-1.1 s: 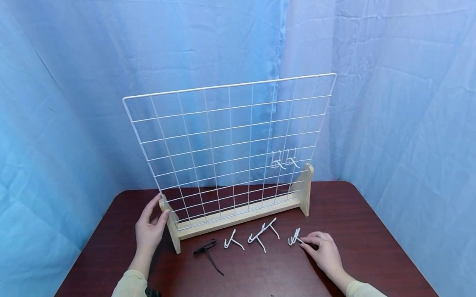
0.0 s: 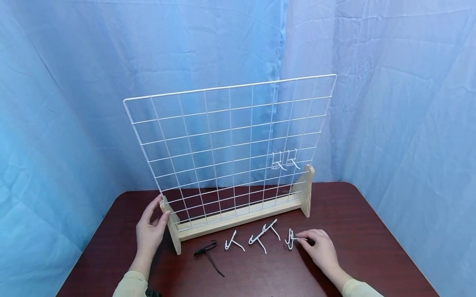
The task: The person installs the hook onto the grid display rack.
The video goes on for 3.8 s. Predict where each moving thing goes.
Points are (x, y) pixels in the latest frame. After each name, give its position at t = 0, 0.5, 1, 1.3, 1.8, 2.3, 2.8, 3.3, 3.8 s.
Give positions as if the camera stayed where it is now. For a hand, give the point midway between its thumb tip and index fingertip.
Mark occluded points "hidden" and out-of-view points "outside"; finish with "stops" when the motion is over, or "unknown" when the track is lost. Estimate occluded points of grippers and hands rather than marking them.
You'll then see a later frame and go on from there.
white metal hook: (291, 239) (291, 235) (286, 220) (283, 213) (275, 201) (270, 189) (266, 178) (264, 169) (262, 164)
right hand: (300, 236) (297, 230) (294, 218) (292, 211) (285, 200) (281, 189) (276, 179) (274, 170) (271, 164)

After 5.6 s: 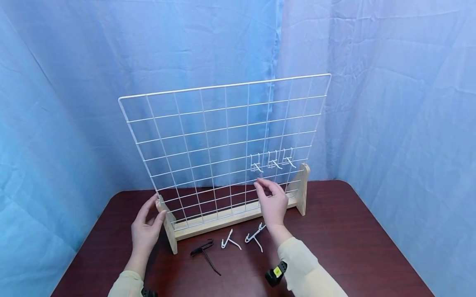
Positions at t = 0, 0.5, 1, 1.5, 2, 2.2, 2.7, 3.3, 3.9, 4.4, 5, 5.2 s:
right hand: (261, 180) (259, 196) (268, 207) (275, 214) (278, 221) (277, 223) (276, 226) (274, 229) (275, 230) (275, 232) (278, 230) (279, 230)

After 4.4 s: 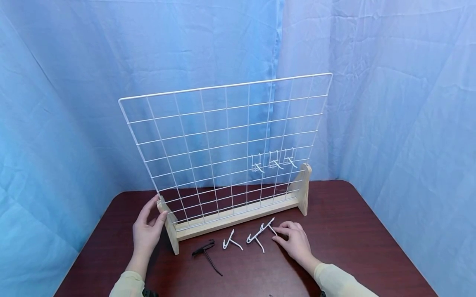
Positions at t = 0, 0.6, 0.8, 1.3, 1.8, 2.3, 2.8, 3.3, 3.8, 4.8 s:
white metal hook: (269, 225) (269, 226) (269, 227) (269, 230) (270, 230) (272, 229) (273, 231) (271, 224) (265, 215) (255, 198)
right hand: (277, 233) (280, 230) (280, 231) (281, 231) (283, 228) (281, 226) (280, 224) (280, 218) (275, 211) (266, 197)

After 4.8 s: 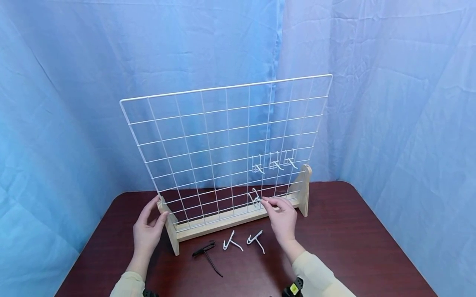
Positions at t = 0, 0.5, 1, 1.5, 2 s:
white metal hook: (255, 199) (250, 191) (247, 184) (245, 177) (243, 170)
right hand: (266, 198) (262, 191) (259, 185) (256, 179) (253, 173)

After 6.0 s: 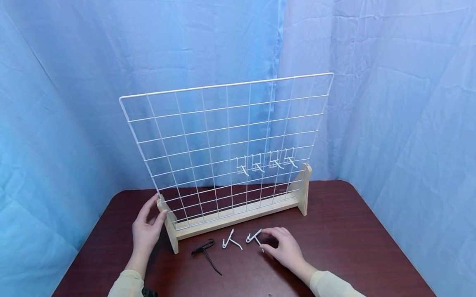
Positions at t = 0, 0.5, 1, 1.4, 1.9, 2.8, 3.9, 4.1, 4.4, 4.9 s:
white metal hook: (254, 237) (254, 237) (254, 237) (254, 237) (253, 239) (254, 243) (255, 241) (254, 237) (253, 228) (247, 214)
right hand: (265, 237) (263, 241) (262, 244) (263, 244) (265, 243) (266, 241) (263, 234) (262, 230) (262, 223) (257, 212)

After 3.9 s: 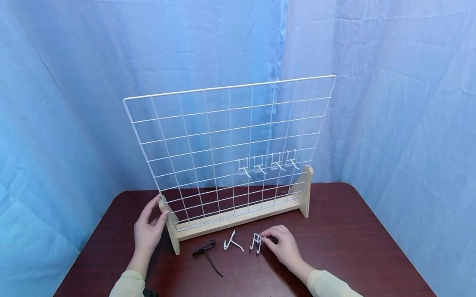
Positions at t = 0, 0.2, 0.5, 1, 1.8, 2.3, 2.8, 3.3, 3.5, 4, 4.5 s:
white metal hook: (257, 243) (255, 238) (254, 229) (248, 215) (241, 201) (235, 191) (230, 181) (227, 174) (227, 174) stops
right hand: (264, 236) (264, 232) (263, 225) (259, 213) (249, 201) (243, 192) (237, 184) (233, 177) (233, 176) (230, 172) (229, 173)

